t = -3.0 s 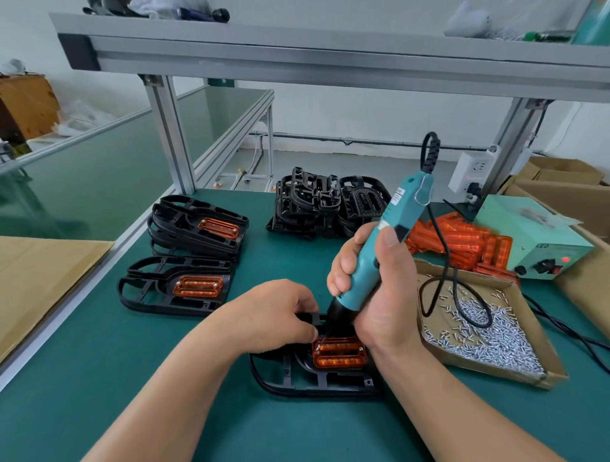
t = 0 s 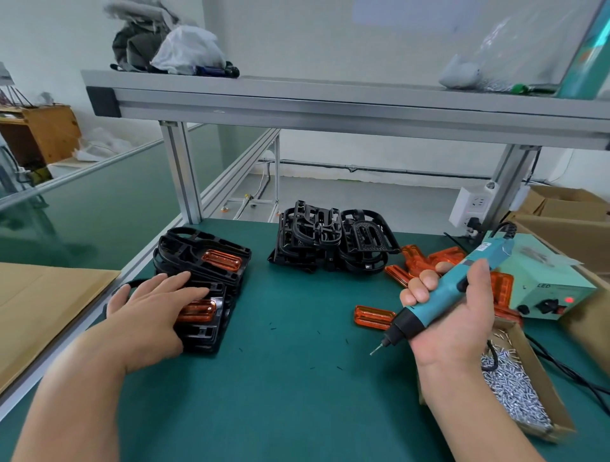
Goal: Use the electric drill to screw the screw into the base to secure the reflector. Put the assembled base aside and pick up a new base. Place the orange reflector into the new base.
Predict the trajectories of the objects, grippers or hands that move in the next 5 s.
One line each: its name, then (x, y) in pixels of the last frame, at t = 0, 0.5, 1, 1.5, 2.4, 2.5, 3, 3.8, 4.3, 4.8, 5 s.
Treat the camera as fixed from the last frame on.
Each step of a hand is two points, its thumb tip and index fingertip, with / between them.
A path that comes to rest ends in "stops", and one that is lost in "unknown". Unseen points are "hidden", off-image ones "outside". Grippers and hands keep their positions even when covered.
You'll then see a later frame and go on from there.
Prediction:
teal electric screwdriver: (446, 293) (448, 290) (448, 292) (447, 293) (448, 293) (450, 292) (460, 290) (453, 292) (452, 292) (454, 291) (459, 290)
black plastic base: (315, 224) (315, 224) (321, 224) (325, 223) (324, 230) (325, 232) (314, 357) (358, 407) stops
orange reflector: (375, 318) (375, 318) (375, 318) (375, 318) (375, 318) (375, 318) (375, 318) (375, 318) (371, 320) (352, 338) (352, 348)
left hand: (183, 340)/(209, 278) (291, 236)/(287, 244) (307, 228)/(290, 235) (299, 234)/(290, 239) (290, 239)/(293, 241) (289, 240)/(296, 240) (291, 310)/(304, 311) (368, 328)/(375, 299) (372, 337)/(361, 320) (330, 345)/(355, 327) (326, 353)/(355, 333)
right hand: (463, 258)/(430, 269) (473, 259)/(439, 269) (474, 262)/(439, 270) (472, 261)/(438, 270) (474, 261)/(440, 270) (475, 260)/(440, 270) (487, 257)/(457, 268) (480, 258)/(446, 268) (477, 259)/(445, 270) (482, 257)/(450, 265) (482, 256)/(457, 269)

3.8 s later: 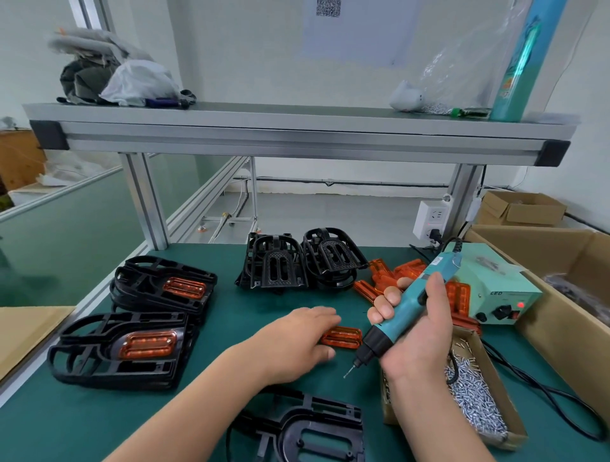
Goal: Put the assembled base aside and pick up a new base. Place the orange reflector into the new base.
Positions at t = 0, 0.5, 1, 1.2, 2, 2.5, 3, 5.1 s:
teal electric screwdriver: (408, 308) (406, 308) (407, 307) (409, 307) (413, 305) (412, 305) (411, 306) (502, 308)
orange reflector: (340, 337) (336, 340) (313, 362) (311, 373) (330, 437) (325, 446) (329, 450) hidden
left hand: (333, 348)/(340, 318) (336, 358)/(326, 340) (291, 371)/(316, 350) (286, 380)/(314, 357) (305, 444)/(323, 438) (315, 452)/(327, 436) (330, 448)/(335, 442) (409, 390)/(411, 397)
right hand: (430, 273)/(400, 285) (427, 274)/(399, 287) (430, 272)/(400, 282) (430, 272)/(404, 287) (432, 273)/(405, 287) (431, 274)/(404, 287) (430, 275)/(403, 288) (547, 289)/(511, 289)

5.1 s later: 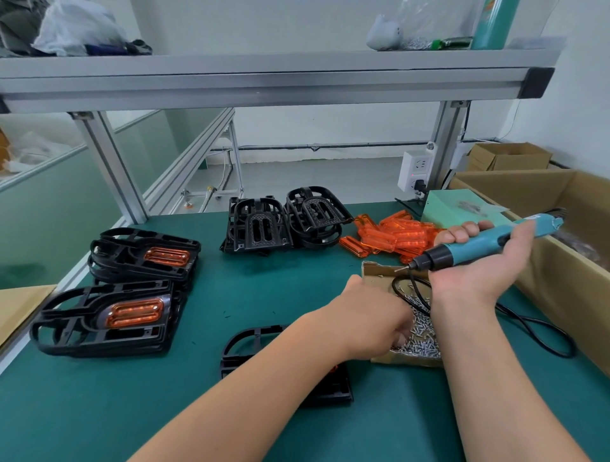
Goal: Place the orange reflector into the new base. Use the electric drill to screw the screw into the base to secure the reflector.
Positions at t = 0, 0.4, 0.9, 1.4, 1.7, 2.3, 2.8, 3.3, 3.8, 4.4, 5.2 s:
teal electric screwdriver: (481, 246) (478, 244) (444, 241) (409, 243) (409, 244) (406, 244) (404, 247) (408, 246) stops
orange reflector: hidden hidden (309, 359) (309, 359) (309, 359) (309, 359) (309, 359) (312, 358) (311, 355) (310, 324) (320, 330)
small silver screw: hidden hidden (302, 286) (324, 307) (330, 313) (325, 315) (279, 304) hidden hidden hidden hidden
left hand: (394, 331)/(396, 336) (396, 318)/(398, 332) (305, 281)/(306, 279) (317, 308)/(325, 307) (324, 318)/(332, 313) (319, 321)/(328, 311) (284, 301)/(295, 293) (317, 366)/(322, 336) (315, 356)/(317, 332) (304, 320)/(301, 314) (296, 310)/(331, 295)
right hand: (525, 223)/(491, 226) (517, 218)/(479, 225) (473, 212)/(438, 222) (434, 213)/(399, 225) (437, 213)/(399, 224) (433, 214)/(396, 226) (431, 215)/(396, 229) (436, 215)/(400, 229) (437, 214)/(403, 228) stops

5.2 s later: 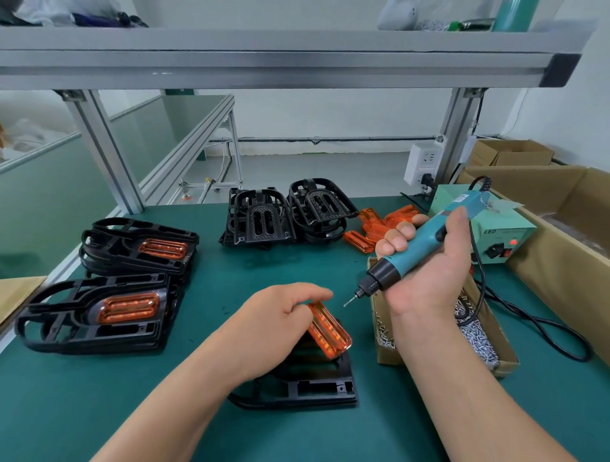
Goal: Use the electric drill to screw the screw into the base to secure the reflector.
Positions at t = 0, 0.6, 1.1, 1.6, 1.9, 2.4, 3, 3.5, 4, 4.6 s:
orange reflector: (326, 330) (312, 357) (314, 351) (315, 352) (311, 358) (307, 361) stops
left hand: (300, 308)/(337, 293) (294, 332)/(289, 340) (301, 324)/(300, 323) (317, 352)/(321, 332) (309, 353)/(301, 346) (306, 292)/(309, 299) (320, 317)/(330, 313) (331, 313)/(336, 318) (333, 318)/(336, 312) (333, 317)/(334, 307)

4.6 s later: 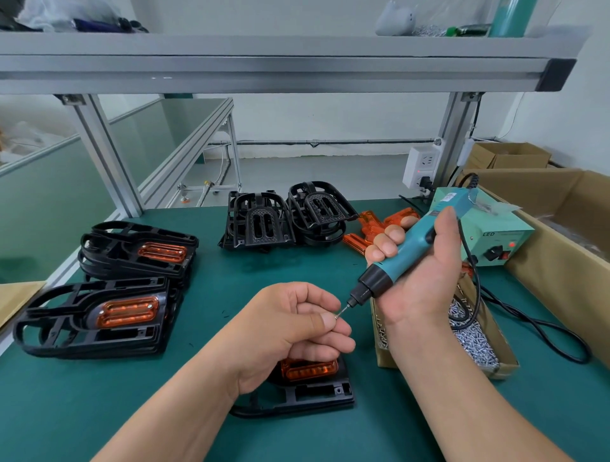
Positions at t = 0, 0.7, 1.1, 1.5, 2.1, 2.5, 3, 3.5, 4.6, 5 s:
teal electric screwdriver: (414, 246) (406, 252) (401, 250) (389, 253) (389, 251) (383, 247) (349, 243) (344, 245) (402, 249) (403, 249)
orange reflector: (310, 366) (310, 366) (310, 366) (304, 346) (303, 352) (303, 352) (303, 351) (303, 351) (315, 361) (315, 361)
small silver screw: (337, 316) (339, 316) (336, 332) (328, 339) (326, 338) hidden hidden hidden hidden hidden
left hand: (334, 320)/(334, 310) (332, 322)/(334, 314) (314, 326)/(304, 318) (312, 334)/(301, 305) (309, 329)/(304, 308) (311, 330)/(305, 309) (309, 331)/(306, 307) (309, 330)/(306, 304) (302, 298)/(316, 285) (321, 291)/(310, 314)
right hand: (441, 210)/(406, 226) (433, 216)/(401, 234) (421, 213)/(393, 233) (399, 217)/(379, 237) (392, 219)/(375, 239) (377, 223)/(363, 236) (324, 240)/(321, 255) (319, 236)/(320, 261) (425, 216)/(391, 231) (425, 215)/(393, 232)

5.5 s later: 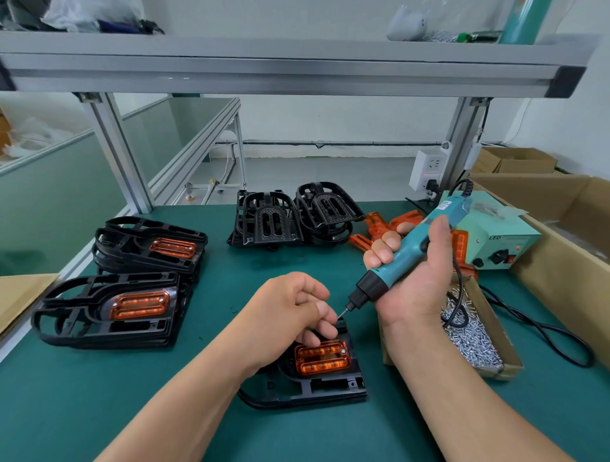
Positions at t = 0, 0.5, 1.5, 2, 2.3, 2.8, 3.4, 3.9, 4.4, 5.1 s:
teal electric screwdriver: (411, 251) (415, 250) (408, 247) (388, 253) (365, 251) (323, 248) (294, 249) (293, 252) (297, 253) (403, 238)
small silver screw: hidden (340, 314) (338, 319) (319, 338) (307, 349) hidden hidden hidden hidden (300, 359)
left hand: (317, 309)/(326, 301) (333, 319)/(338, 311) (331, 324)/(335, 310) (294, 305)/(300, 296) (292, 325)/(297, 323) (291, 328)/(284, 339) (283, 325)/(270, 326) (280, 324)/(269, 324) (282, 324)/(270, 326) (312, 340)/(310, 301)
right hand: (435, 217)/(401, 232) (441, 218)/(408, 232) (429, 217)/(395, 231) (404, 222)/(373, 237) (362, 228)/(340, 242) (302, 247)/(293, 255) (272, 254)/(273, 267) (270, 255)/(274, 270) (276, 255)/(275, 266) (420, 204)/(385, 223)

